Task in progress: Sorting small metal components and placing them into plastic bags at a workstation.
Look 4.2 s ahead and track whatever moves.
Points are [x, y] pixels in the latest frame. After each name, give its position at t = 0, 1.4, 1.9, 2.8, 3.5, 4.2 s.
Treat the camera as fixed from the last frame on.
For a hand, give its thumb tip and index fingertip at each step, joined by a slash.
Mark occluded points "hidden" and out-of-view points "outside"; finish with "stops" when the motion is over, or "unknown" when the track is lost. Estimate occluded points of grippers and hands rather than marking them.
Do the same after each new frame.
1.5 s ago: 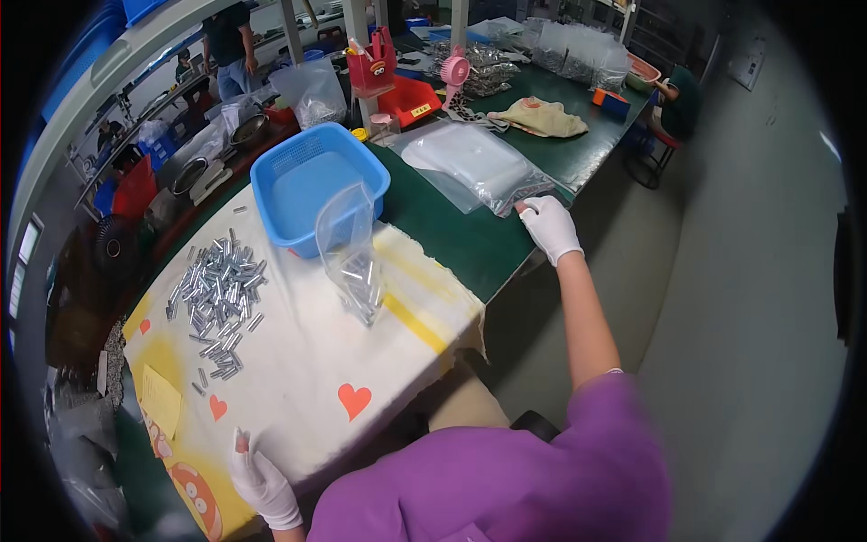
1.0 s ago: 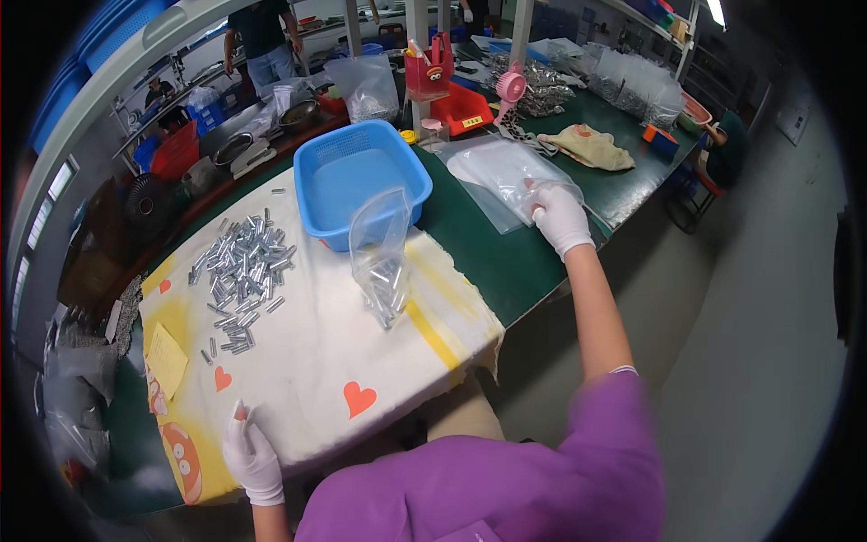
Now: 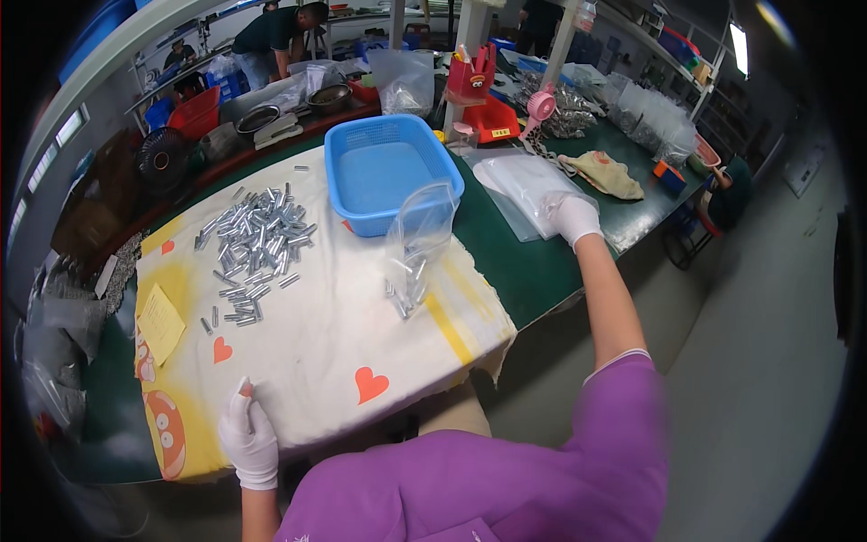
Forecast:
small clear zip bag: [549, 206] [553, 201] [589, 165] [150, 368] [83, 402] [95, 392]
left hand: [249, 405]/[247, 385] [269, 400]/[262, 385] [265, 401]/[260, 383] [141, 397]/[154, 377] [118, 473]/[129, 472] [100, 394]/[110, 401]
right hand: [545, 205]/[545, 207] [579, 208]/[582, 204] [651, 118]/[654, 115] [119, 334]/[119, 304] [93, 392]/[88, 380] [106, 412]/[94, 383]

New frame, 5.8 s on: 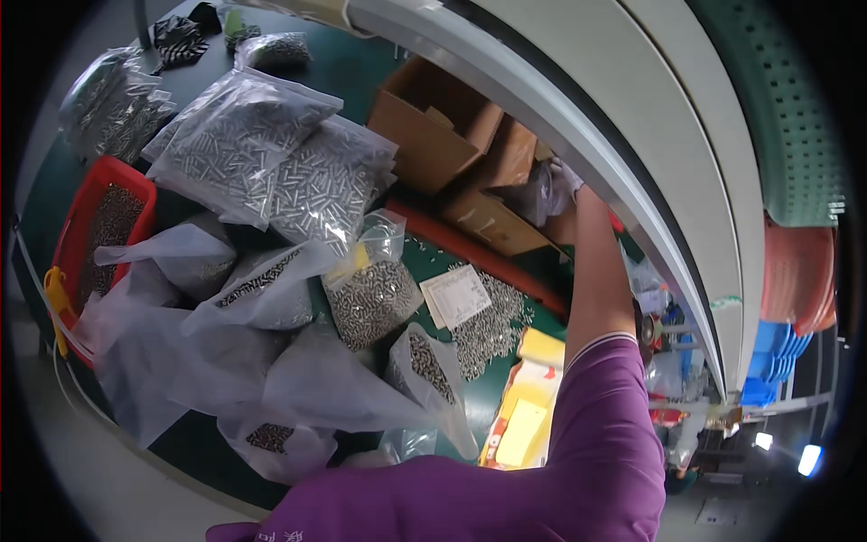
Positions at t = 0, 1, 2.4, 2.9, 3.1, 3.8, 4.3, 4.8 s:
small clear zip bag: [409, 444] [403, 447] [469, 501] [474, 528] outside [538, 483] [548, 489] [638, 486]
bag of metal parts with yellow label: [545, 192] [582, 228] [507, 450] stops
left hand: [404, 437]/[400, 444] [392, 471]/[379, 477] [451, 496]/[459, 490] [469, 512]/[482, 480] [474, 501]/[483, 488] [524, 483]/[519, 475] [536, 483]/[535, 471] [493, 506]/[506, 488]
right hand: [564, 163]/[570, 152] [661, 221]/[655, 239] [451, 539]/[494, 510] [501, 541]/[496, 524] outside [554, 503]/[545, 473] [569, 496]/[565, 483] [634, 503]/[632, 491]

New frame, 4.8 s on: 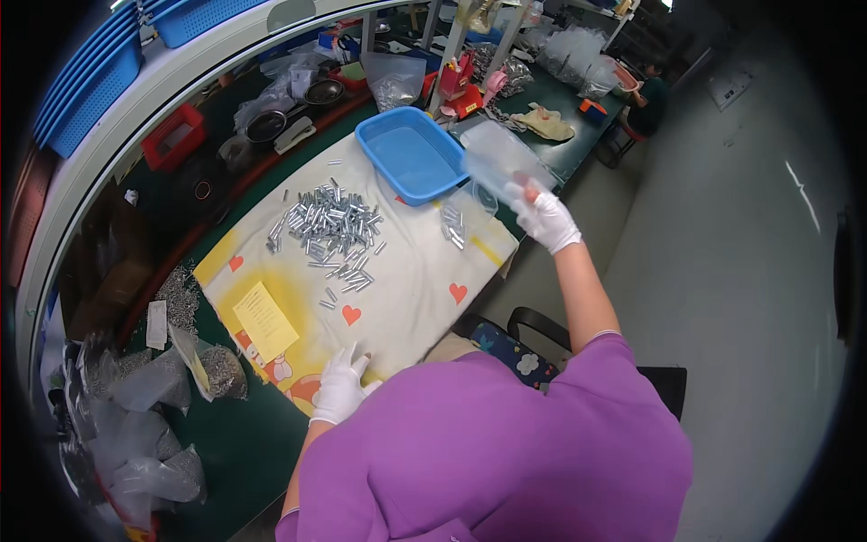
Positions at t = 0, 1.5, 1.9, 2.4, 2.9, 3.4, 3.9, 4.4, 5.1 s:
small clear zip bag: [499, 173] [541, 198] [530, 187] [501, 172] hidden hidden hidden hidden hidden
left hand: [365, 383]/[356, 357] [524, 186]/[519, 186] [533, 188]/[528, 189] [527, 177]/[523, 177] [522, 165]/[514, 168] outside outside outside outside
right hand: [526, 192]/[510, 183] [558, 205]/[548, 205] [531, 191]/[524, 189] [499, 174]/[489, 169] [518, 169]/[512, 168] outside outside outside outside

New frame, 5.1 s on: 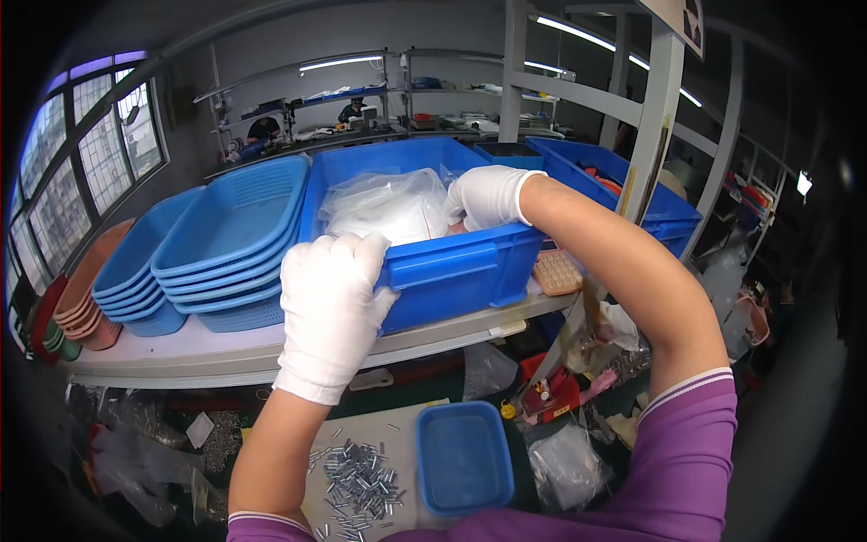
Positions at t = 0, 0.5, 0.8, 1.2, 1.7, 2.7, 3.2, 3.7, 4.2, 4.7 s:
large blue plastic crate: [423, 244] [436, 285] stops
pack of red-striped zip bags: [386, 207] [418, 203] [413, 206] [406, 224] hidden hidden hidden hidden hidden hidden
thick folded pack of clear bags: [461, 217] [474, 193] [496, 150] [474, 128] [337, 209] [394, 508] [414, 518] [427, 514] [436, 517] [441, 514]
wider clear zip bag: hidden hidden hidden hidden hidden hidden hidden [464, 538] outside outside
left hand: [384, 288]/[380, 246] [419, 234]/[419, 211] [409, 254]/[417, 232] [421, 107]/[435, 138] [302, 200]/[336, 176] [377, 507]/[382, 491] [412, 517]/[419, 503] [420, 523]/[436, 505] [407, 513]/[427, 502] [419, 522]/[428, 506]
right hand: [472, 228]/[462, 225] [466, 144]/[461, 148] [513, 95]/[497, 99] [504, 64]/[482, 65] [403, 313]/[365, 110] [447, 502]/[455, 490] [466, 529]/[450, 522] outside outside [576, 513]/[557, 500]

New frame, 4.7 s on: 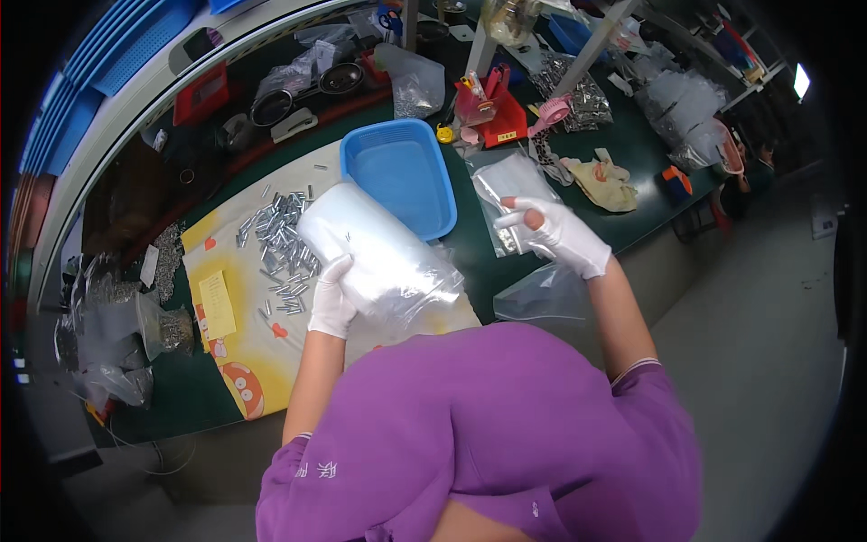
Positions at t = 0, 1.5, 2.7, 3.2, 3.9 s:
thick folded pack of clear bags: [375, 255] [503, 199] stops
wider clear zip bag: [542, 294] [526, 244] [259, 290] [223, 310] [207, 342]
left hand: [345, 260]/[356, 242] [445, 265]/[431, 219] [251, 334]/[253, 329] [238, 337]/[240, 332] [212, 375]/[219, 377]
right hand: [525, 213]/[502, 213] [535, 139]/[514, 127] [295, 245]/[299, 242] [243, 311]/[233, 290] [224, 388]/[205, 367]

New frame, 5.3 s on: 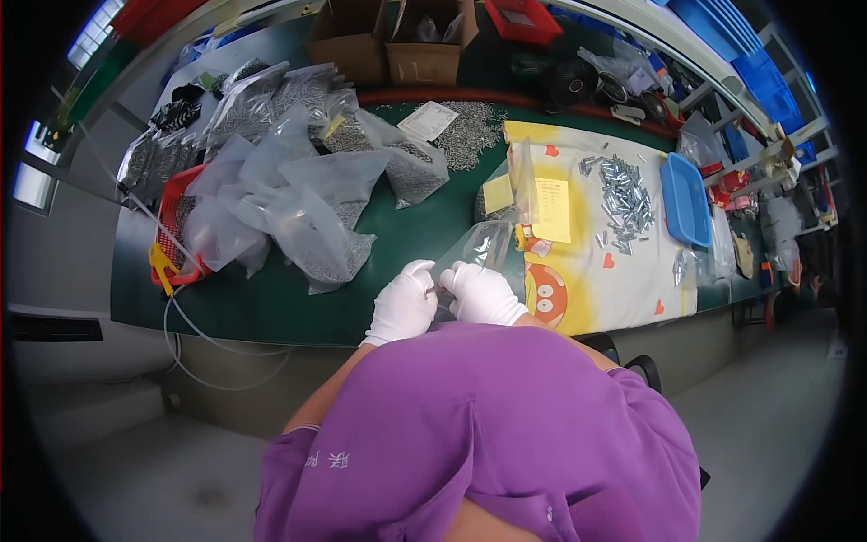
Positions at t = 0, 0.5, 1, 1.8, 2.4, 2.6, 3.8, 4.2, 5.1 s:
bag of metal parts with yellow label: [503, 196] [503, 196] [499, 204] [503, 242] [488, 243] [478, 245] [458, 294] [461, 300] [461, 315]
wider clear zip bag: [474, 253] [428, 259] [441, 234] [487, 194] [439, 247] [430, 246] [437, 235] [425, 241] [429, 258]
left hand: [429, 293]/[429, 281] [382, 279]/[394, 261] [405, 254]/[409, 244] [465, 225]/[471, 217] [478, 280]/[484, 247] [461, 271]/[474, 245] [426, 278]/[427, 272] [434, 288]/[427, 284] [406, 305]/[401, 302]
right hand: [454, 301]/[447, 290] [498, 246]/[506, 223] [512, 199]/[515, 213] [585, 211]/[584, 266] [543, 207]/[545, 242] [520, 212]/[519, 247] [468, 283]/[470, 239] [464, 296]/[459, 254] [468, 304]/[460, 279]

